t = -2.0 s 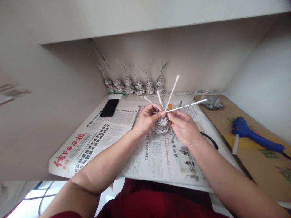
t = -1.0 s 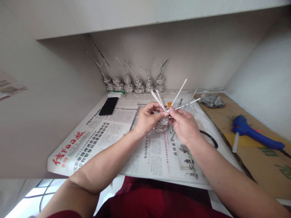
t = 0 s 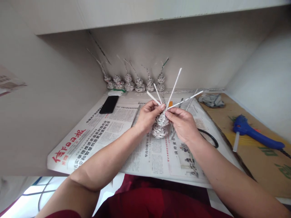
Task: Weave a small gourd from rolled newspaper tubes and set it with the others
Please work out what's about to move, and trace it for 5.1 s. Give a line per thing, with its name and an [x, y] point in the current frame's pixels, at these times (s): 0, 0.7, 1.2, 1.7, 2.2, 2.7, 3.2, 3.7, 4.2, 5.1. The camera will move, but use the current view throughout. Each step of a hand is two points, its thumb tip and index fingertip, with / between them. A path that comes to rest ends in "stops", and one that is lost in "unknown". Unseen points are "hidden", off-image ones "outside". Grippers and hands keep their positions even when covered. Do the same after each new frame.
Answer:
woven newspaper gourd: [161, 126] [161, 127] [163, 126] [163, 125] [163, 124] [166, 124] stops
left hand: [168, 106]/[163, 106] [168, 104]/[162, 109] [170, 107]/[166, 109] [170, 107]/[165, 110] [168, 107]/[166, 107] [169, 107]/[166, 108] [169, 108]/[163, 109] [170, 110]/[162, 111] [169, 110]/[163, 108] [173, 113]/[169, 105]
right hand: [164, 113]/[166, 112] [165, 112]/[168, 112] [167, 111]/[170, 112] [168, 111]/[170, 112] [168, 110]/[169, 111] [168, 110]/[170, 112] [169, 110]/[171, 111] [170, 109]/[172, 112] [168, 111]/[168, 111] [170, 108]/[174, 108]

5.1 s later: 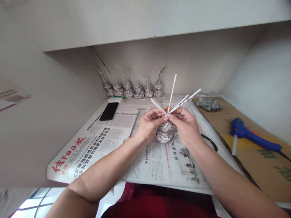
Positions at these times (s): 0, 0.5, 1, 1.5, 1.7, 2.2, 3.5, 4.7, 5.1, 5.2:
woven newspaper gourd: [164, 131] [162, 128] [163, 129] [163, 129] [162, 129] [161, 129] [160, 126] stops
black-handled scissors: [208, 141] [208, 141] [208, 141] [208, 141] [208, 141] [208, 141] [208, 141] [200, 142] [185, 125] [183, 121]
left hand: [170, 119]/[166, 111] [169, 119]/[165, 111] [169, 117]/[165, 113] [168, 116]/[165, 117] [168, 116]/[165, 118] [169, 116]/[165, 118] [165, 110]/[164, 115] stops
right hand: [167, 114]/[171, 113] [168, 113]/[169, 113] [167, 114]/[168, 115] [168, 114]/[170, 115] [168, 113]/[171, 115] [167, 115]/[167, 109] [261, 147]/[257, 139] [204, 147]/[202, 141] [191, 130]/[200, 125] [190, 126]/[201, 122]

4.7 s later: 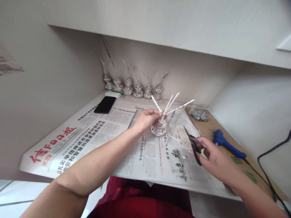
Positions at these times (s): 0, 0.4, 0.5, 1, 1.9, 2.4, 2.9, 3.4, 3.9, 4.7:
black-handled scissors: [193, 144] [184, 128] [183, 124] [181, 121] [182, 123] [191, 138] [200, 135] stops
right hand: [194, 150]/[192, 144] [186, 133]/[194, 130] [186, 130]/[195, 128] [186, 125]/[195, 127] [186, 127]/[193, 129] [189, 139]/[198, 145] [175, 126]/[175, 121] [164, 108]/[165, 112] [165, 112]/[164, 112] [165, 113]/[165, 115]

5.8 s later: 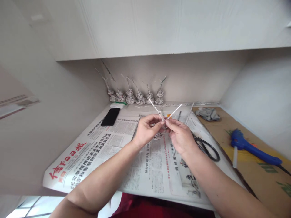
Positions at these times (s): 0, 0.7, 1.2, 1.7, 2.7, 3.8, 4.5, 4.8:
woven newspaper gourd: [160, 133] [160, 130] [159, 126] [161, 129] [162, 129] [160, 132] [162, 134] [163, 135]
left hand: [166, 122]/[165, 120] [164, 120]/[160, 121] [162, 119]/[157, 116] [164, 122]/[163, 121] stops

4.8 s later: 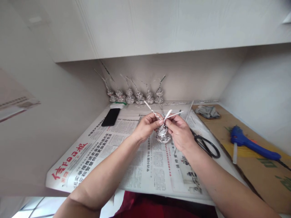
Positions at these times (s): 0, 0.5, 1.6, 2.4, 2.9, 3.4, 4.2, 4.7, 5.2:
woven newspaper gourd: [163, 133] [162, 135] [160, 133] [161, 131] [163, 132] [163, 133] [164, 140] stops
left hand: [166, 121]/[162, 120] [166, 123]/[161, 119] [167, 120]/[164, 118] [165, 119]/[162, 117] [166, 120]/[165, 121] [163, 117]/[163, 121] [166, 119]/[163, 119] [167, 121]/[163, 121] [170, 126]/[165, 121]

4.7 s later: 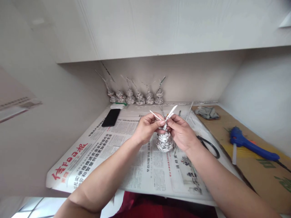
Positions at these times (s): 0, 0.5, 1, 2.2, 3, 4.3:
woven newspaper gourd: [165, 140] [165, 141] [163, 137] [163, 130] [167, 134] [164, 135]
right hand: [166, 119]/[168, 120] [166, 123]/[167, 120] [166, 118]/[165, 120] [164, 126]/[163, 130] [165, 120]/[165, 121] [165, 120]/[166, 119]

